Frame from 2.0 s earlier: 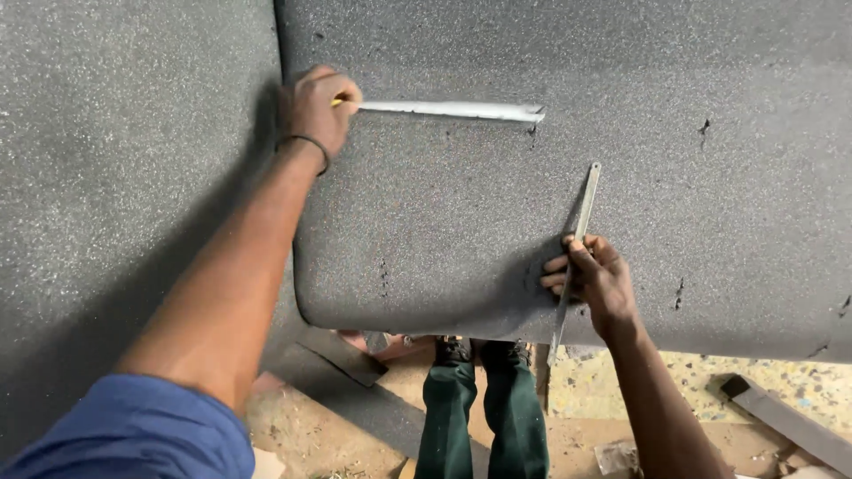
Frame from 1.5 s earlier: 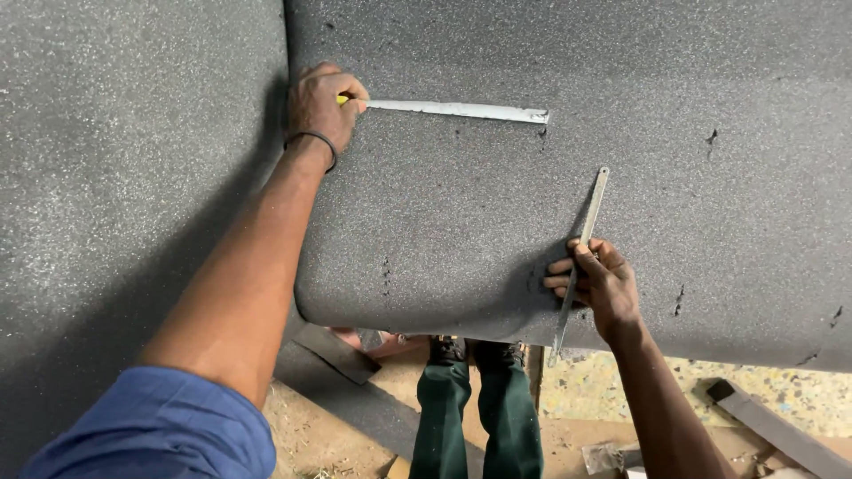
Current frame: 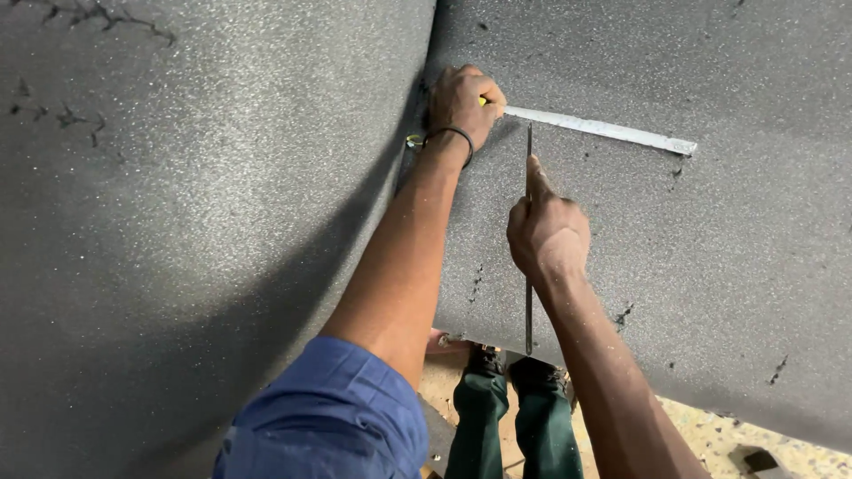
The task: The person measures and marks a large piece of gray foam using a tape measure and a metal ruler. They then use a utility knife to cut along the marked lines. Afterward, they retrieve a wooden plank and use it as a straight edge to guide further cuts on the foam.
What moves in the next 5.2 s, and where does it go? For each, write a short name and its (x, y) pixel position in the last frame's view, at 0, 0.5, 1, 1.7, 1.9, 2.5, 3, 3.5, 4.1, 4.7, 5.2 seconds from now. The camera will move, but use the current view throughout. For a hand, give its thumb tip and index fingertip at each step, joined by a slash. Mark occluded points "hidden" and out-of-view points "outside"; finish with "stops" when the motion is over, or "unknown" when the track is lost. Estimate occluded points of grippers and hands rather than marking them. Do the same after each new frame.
yellow tape measure: (482, 101) (482, 98) (473, 93) (477, 219) (500, 363) outside outside outside outside hidden hidden
thin metal hacksaw blade: (530, 239) (522, 229) (523, 219) (580, 383) (671, 414) outside outside outside outside hidden hidden
left hand: (496, 108)/(503, 109) (491, 106)/(503, 110) (498, 93)/(498, 90) (495, 171)/(489, 191) (524, 318)/(519, 330) outside outside outside outside unknown
right hand: (529, 198)/(536, 157) (523, 189)/(525, 150) (525, 180)/(522, 137) (576, 397)/(572, 394) (665, 422)/(653, 427) outside outside outside outside unknown

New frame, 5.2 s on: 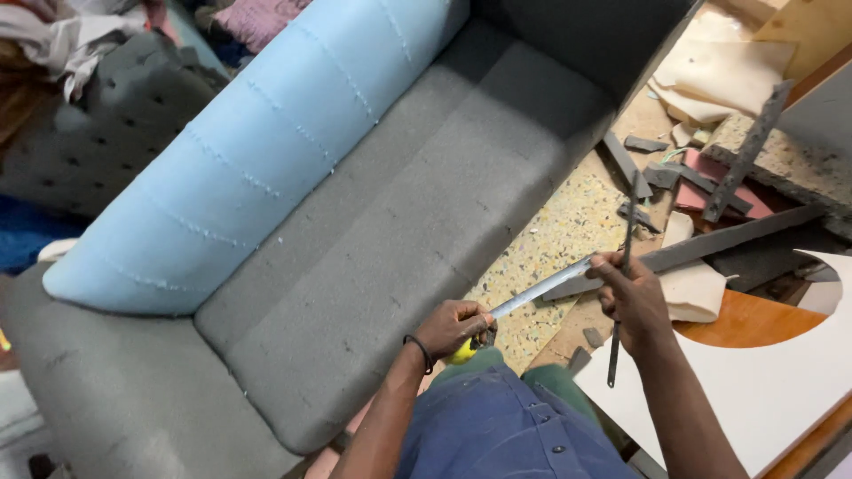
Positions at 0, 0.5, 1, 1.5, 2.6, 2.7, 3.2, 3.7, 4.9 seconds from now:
yellow tape measure: (465, 350) (557, 234) (750, 65) outside outside outside outside outside outside
thin metal hacksaw blade: (623, 279) (704, 200) outside outside outside outside outside outside outside
left hand: (491, 316)/(490, 330) (576, 205)/(574, 215) (763, 31)/(761, 41) outside outside outside outside outside outside
right hand: (592, 258)/(599, 260) (677, 180)/(671, 188) outside outside outside outside outside outside outside

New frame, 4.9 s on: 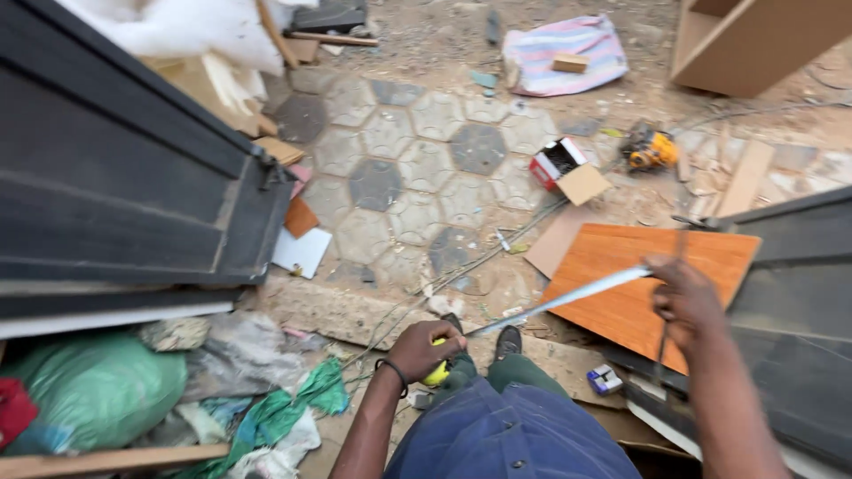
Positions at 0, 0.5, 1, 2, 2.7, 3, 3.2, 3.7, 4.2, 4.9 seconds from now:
yellow tape measure: (437, 369) (414, 356) (421, 263) outside outside outside outside outside outside outside
thin metal hacksaw blade: (670, 306) (606, 261) (499, 202) outside outside outside outside outside outside outside
left hand: (465, 342)/(461, 350) (432, 317)/(434, 335) (427, 226)/(438, 231) outside outside outside outside outside outside outside
right hand: (650, 263)/(647, 262) (582, 236)/(577, 237) (467, 205)/(463, 201) outside outside outside outside outside outside outside

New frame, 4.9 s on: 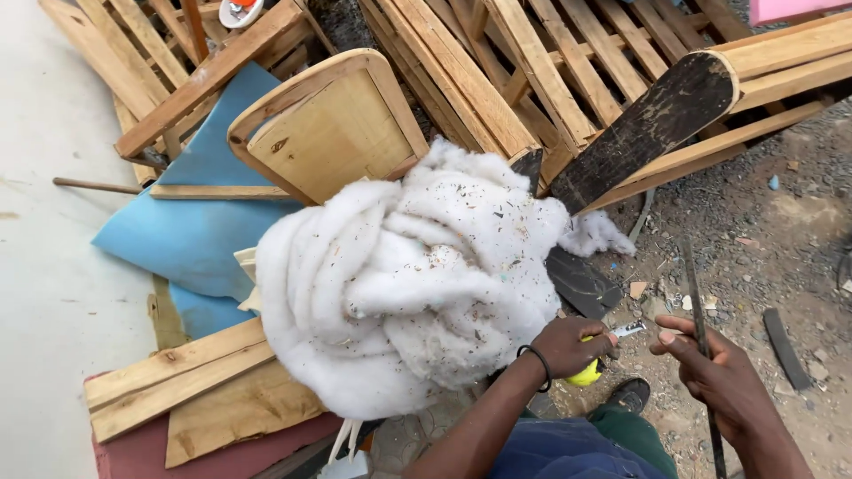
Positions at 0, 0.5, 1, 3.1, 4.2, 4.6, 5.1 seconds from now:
yellow tape measure: (584, 371) (719, 366) (691, 325) (661, 382) (683, 436) (626, 423) (591, 432)
thin metal hacksaw blade: (703, 357) (780, 311) hidden hidden hidden (779, 400) (735, 404)
wooden strip with black tip: (563, 323) (563, 323) (563, 323) (632, 364) (624, 366) (520, 348) (494, 372)
left hand: (617, 338)/(614, 353) (746, 330)/(735, 344) (705, 303)/(691, 323) (673, 347)/(671, 352) (668, 383)/(671, 388) (603, 377)/(608, 372) (562, 391)/(558, 391)
right hand: (667, 336)/(655, 321) (761, 320)/(745, 321) unknown

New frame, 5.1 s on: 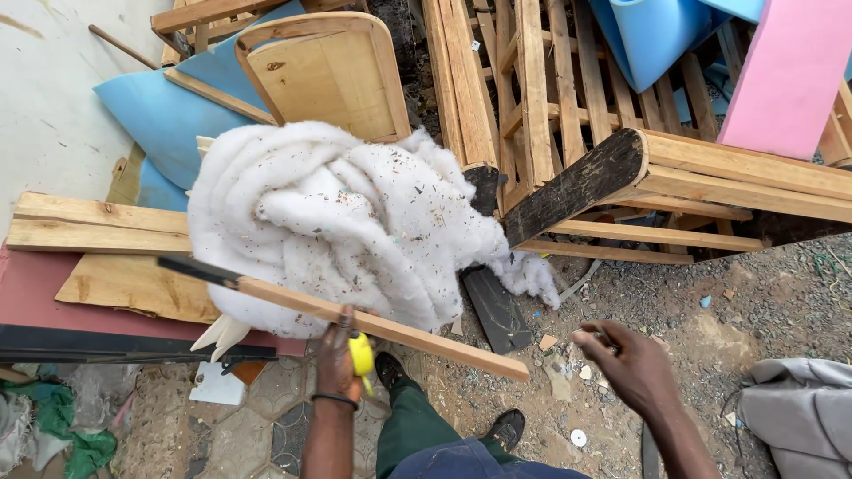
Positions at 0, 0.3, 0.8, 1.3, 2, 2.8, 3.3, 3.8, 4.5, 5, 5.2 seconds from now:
yellow tape measure: (359, 354) (396, 366) (386, 368) (323, 413) (165, 425) outside outside outside outside outside outside
thin metal hacksaw blade: (472, 371) (454, 366) (479, 384) (455, 401) hidden hidden outside outside outside outside outside
wooden strip with black tip: (343, 315) (381, 322) (402, 347) (327, 386) (175, 396) outside outside outside outside outside outside
left hand: (348, 308)/(355, 317) (386, 317)/(399, 325) (384, 328)/(379, 332) (303, 372)/(306, 374) (115, 403)/(138, 397) outside outside outside outside outside outside
right hand: (575, 340)/(579, 327) (462, 403)/(464, 363) (486, 399)/(514, 423) (440, 426)/(457, 424) (295, 376)/(320, 354) (73, 424)/(103, 401) outside outside outside outside outside

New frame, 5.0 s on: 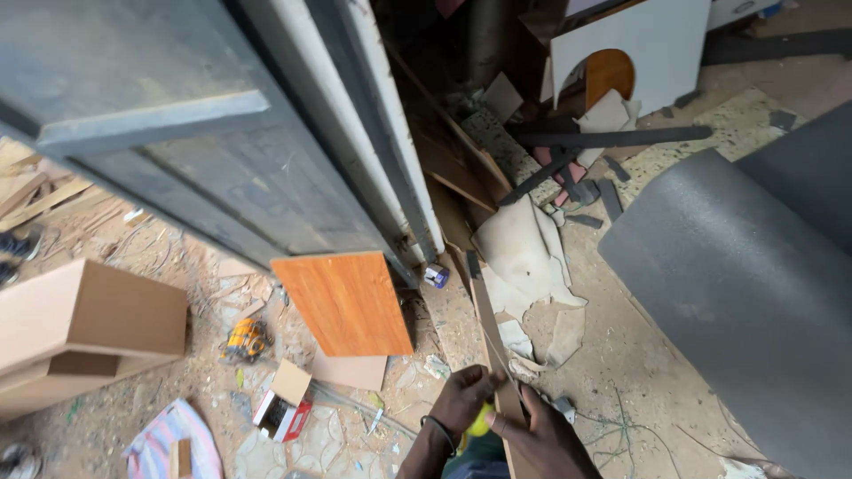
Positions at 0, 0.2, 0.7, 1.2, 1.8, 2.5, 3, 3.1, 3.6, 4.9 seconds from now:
yellow tape measure: (479, 419) (478, 341) (496, 257) (585, 168) (581, 104) (623, 45) outside outside outside outside
thin metal hacksaw blade: (509, 375) (525, 320) (541, 212) (642, 112) (614, 72) (617, 95) outside outside outside outside
wooden strip with black tip: (498, 366) (498, 308) (508, 220) (597, 116) (583, 69) (610, 33) outside outside outside outside
left hand: (503, 372)/(489, 394) (491, 301)/(501, 306) (501, 218)/(509, 225) (587, 131)/(591, 146) (590, 80)/(588, 90) (635, 32)/(627, 27) outside outside outside outside
right hand: (487, 409)/(507, 381) (500, 333)/(516, 306) (533, 224)/(522, 228) (626, 116)/(612, 133) (630, 89)/(631, 87) (642, 118)/(639, 124) outside outside outside outside

